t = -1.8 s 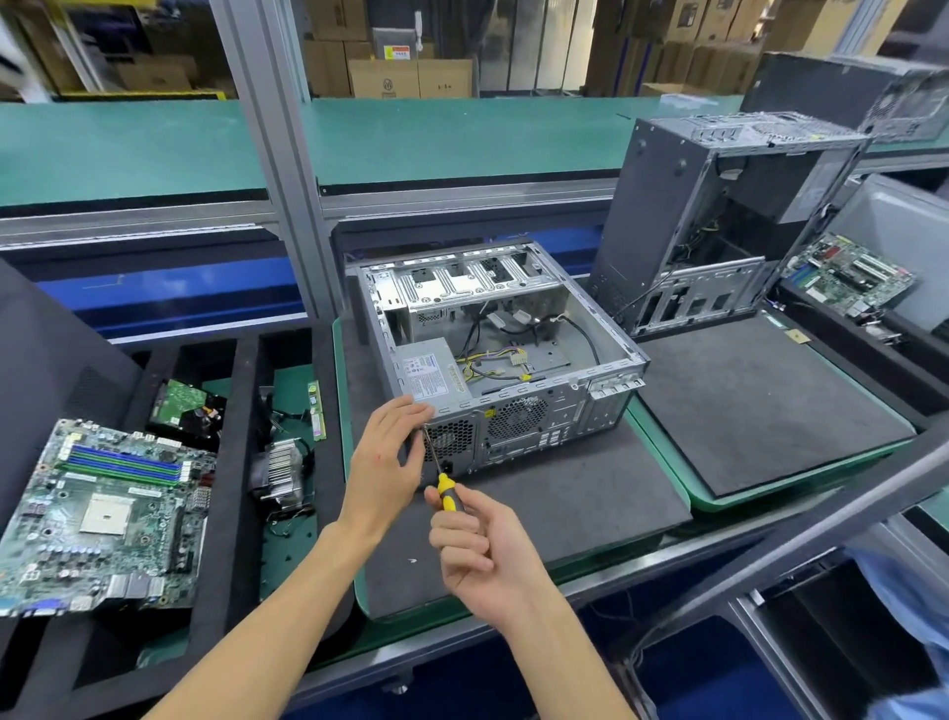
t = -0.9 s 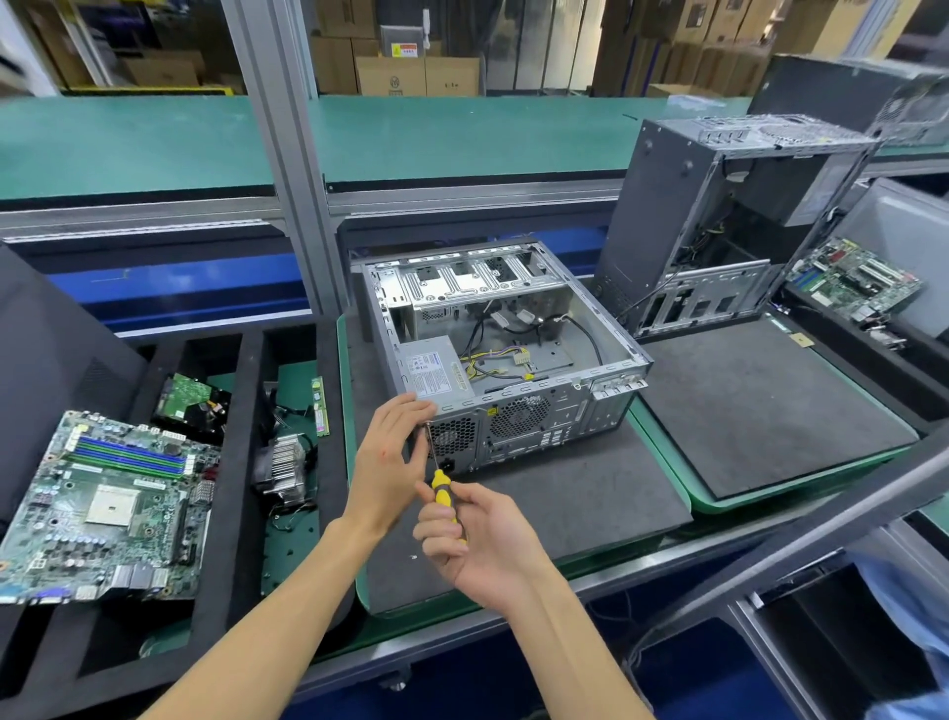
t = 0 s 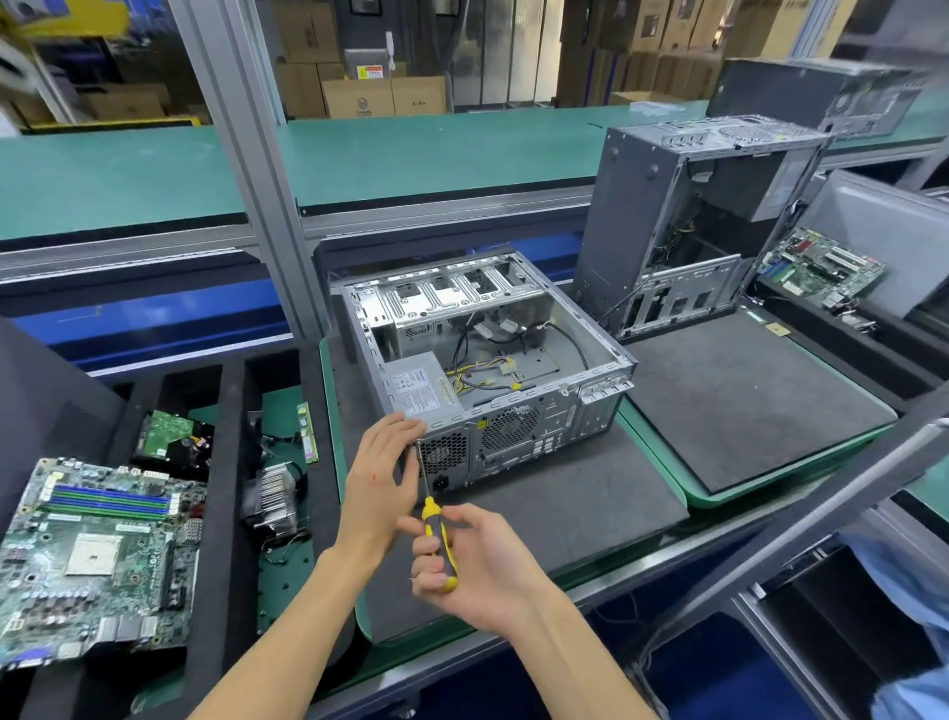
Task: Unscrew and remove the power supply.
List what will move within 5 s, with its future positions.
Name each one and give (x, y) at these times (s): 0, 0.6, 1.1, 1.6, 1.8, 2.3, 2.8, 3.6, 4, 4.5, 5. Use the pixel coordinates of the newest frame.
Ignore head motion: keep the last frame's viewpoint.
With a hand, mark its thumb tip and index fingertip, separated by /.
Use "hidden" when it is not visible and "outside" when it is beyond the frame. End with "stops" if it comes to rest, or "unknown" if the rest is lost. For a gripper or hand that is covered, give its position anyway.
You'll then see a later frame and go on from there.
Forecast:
yellow and black screwdriver: (432, 512) (426, 513) (432, 515) (434, 510) (438, 514) (435, 513) (449, 511) (447, 512) (463, 504) (516, 507) (591, 503)
left hand: (410, 453)/(421, 429) (410, 453)/(422, 430) (405, 454)/(420, 429) (410, 453)/(422, 435) (411, 453)/(424, 445) (410, 454)/(420, 443) (410, 454)/(420, 447) (417, 449)/(418, 447) (422, 446)/(419, 444) (476, 516)/(477, 512) (514, 506)/(523, 508)
right hand: (429, 516)/(401, 530) (425, 526)/(400, 532) (429, 526)/(421, 533) (431, 523)/(423, 526) (436, 524)/(412, 533) (435, 520)/(411, 531) (450, 519)/(433, 532) (433, 523)/(441, 535) (451, 513)/(456, 527) (505, 510)/(508, 524) (579, 509)/(585, 521)

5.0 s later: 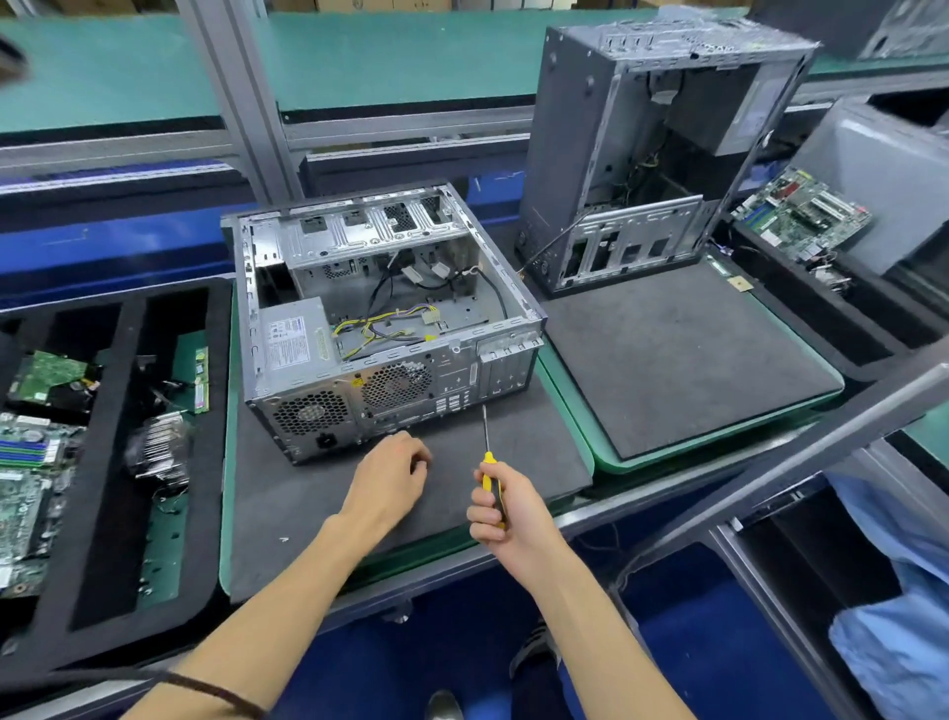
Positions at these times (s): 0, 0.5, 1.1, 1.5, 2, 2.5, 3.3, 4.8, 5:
yellow and black screwdriver: (489, 463) (479, 454) (444, 477) (425, 483) (335, 510) (334, 507) (338, 511) (323, 512) (323, 512)
small silver screw: (292, 453) (292, 453) (292, 453) (292, 453) (292, 453) (313, 451) stops
left hand: (420, 462)/(430, 464) (366, 466)/(381, 456) (377, 491)/(380, 495) (383, 498)/(387, 493) (284, 398)/(291, 362) stops
right hand: (477, 469)/(479, 482) (475, 452)/(474, 474) (437, 473)/(436, 498) (421, 480)/(411, 502) (337, 511)/(322, 532) (337, 507)/(321, 531) (344, 512)/(326, 534) (324, 512)/(306, 541) (317, 517)/(315, 544)

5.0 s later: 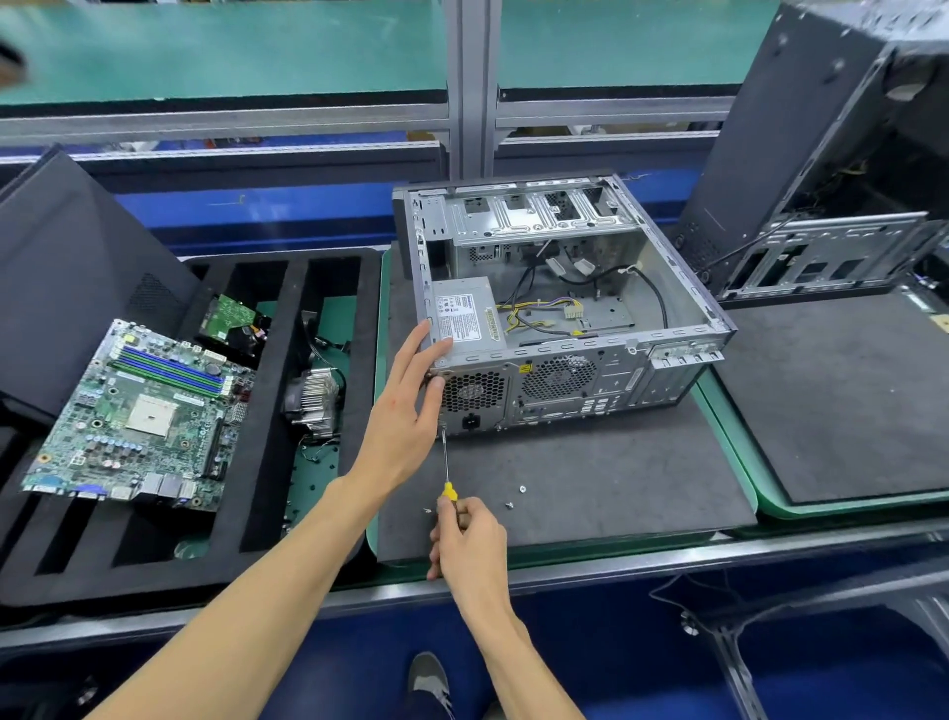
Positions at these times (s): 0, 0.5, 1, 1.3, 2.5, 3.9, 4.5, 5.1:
right hand: (443, 498)/(438, 524) (458, 487)/(440, 502) (461, 497)/(429, 513) (449, 495)/(435, 515) (462, 489)/(439, 500) (457, 497)/(442, 508) (466, 497)/(436, 516) (457, 488)/(440, 520)

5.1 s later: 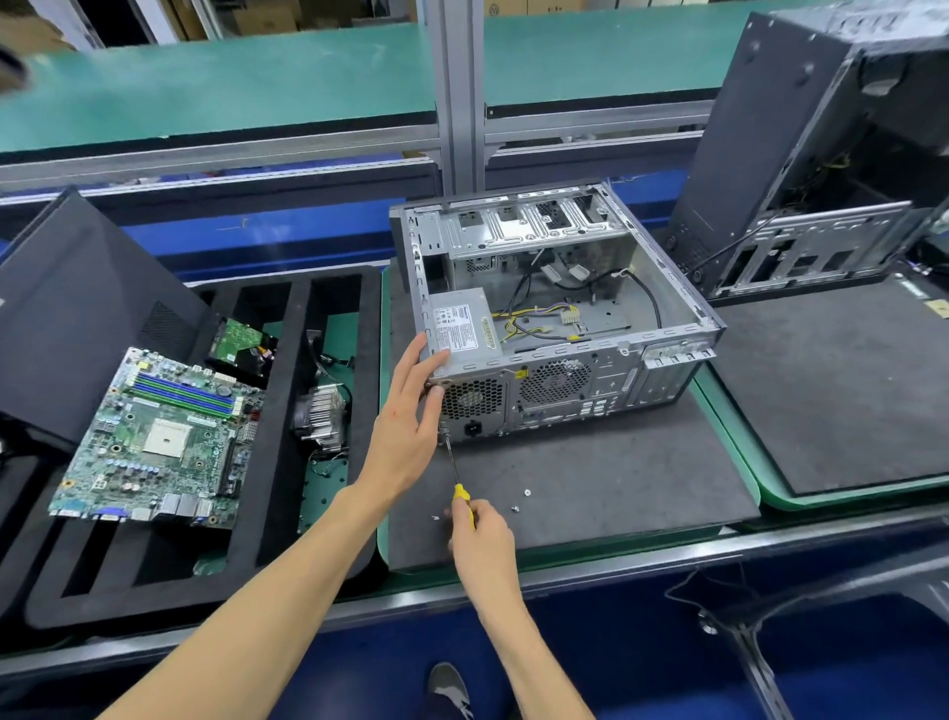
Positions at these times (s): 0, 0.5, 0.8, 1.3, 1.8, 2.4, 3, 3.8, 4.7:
right hand: (463, 494)/(448, 526) (467, 494)/(452, 516) (470, 494)/(443, 512) (468, 486)/(459, 498) (460, 500)/(444, 511) (467, 495)/(452, 503) (467, 491)/(447, 511) (458, 498)/(447, 523) (465, 498)/(439, 510)

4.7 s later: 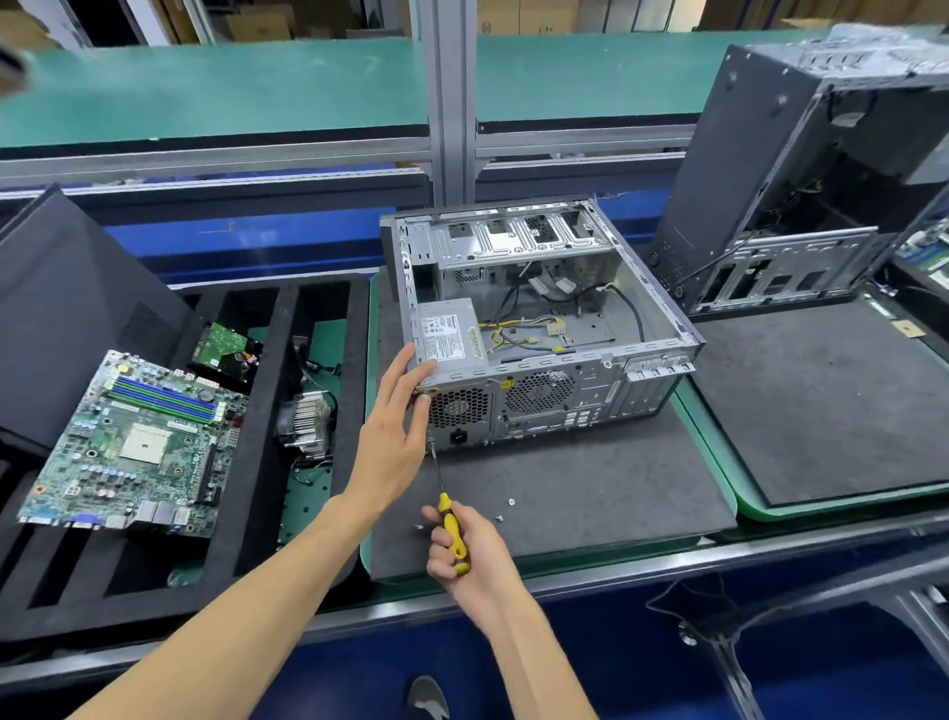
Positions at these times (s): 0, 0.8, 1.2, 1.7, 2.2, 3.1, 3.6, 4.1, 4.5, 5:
left hand: (425, 396)/(435, 363) (426, 397)/(436, 363) (426, 396)/(436, 364) (426, 397)/(436, 363) (426, 398)/(435, 365) (425, 398)/(434, 365) (424, 398)/(433, 364) (409, 454)/(419, 467) (435, 446)/(445, 455) (436, 448)/(445, 453)
right hand: (450, 507)/(424, 519) (458, 509)/(434, 525) (453, 508)/(437, 531) (447, 513)/(425, 525) (458, 506)/(428, 530) (450, 511)/(427, 526) (436, 520)/(416, 533) (433, 521)/(433, 529) (437, 518)/(433, 527) (442, 515)/(424, 530)

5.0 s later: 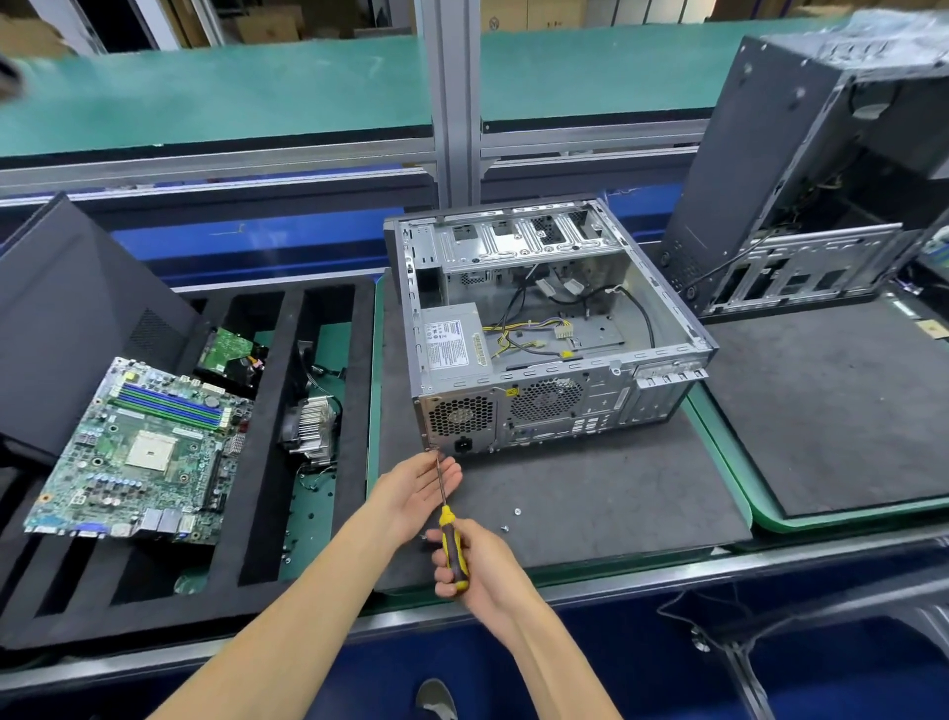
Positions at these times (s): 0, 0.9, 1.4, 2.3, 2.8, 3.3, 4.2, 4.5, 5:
yellow and black screwdriver: (446, 518) (488, 520) (541, 521) (516, 508) (509, 505) (517, 502) (512, 504) stops
left hand: (440, 456)/(450, 460) (439, 467)/(447, 479) (500, 502)/(507, 496) (476, 396)/(497, 368) (478, 394)/(497, 370) (467, 400)/(495, 370) (467, 404)/(494, 372) stops
right hand: (446, 525)/(428, 541) (484, 534)/(493, 540) (536, 530)/(532, 539) (524, 514)/(509, 530) (513, 506)/(491, 522) (511, 507)/(518, 519) (518, 503)/(502, 529) (500, 513)/(512, 523) (500, 514)/(506, 522)

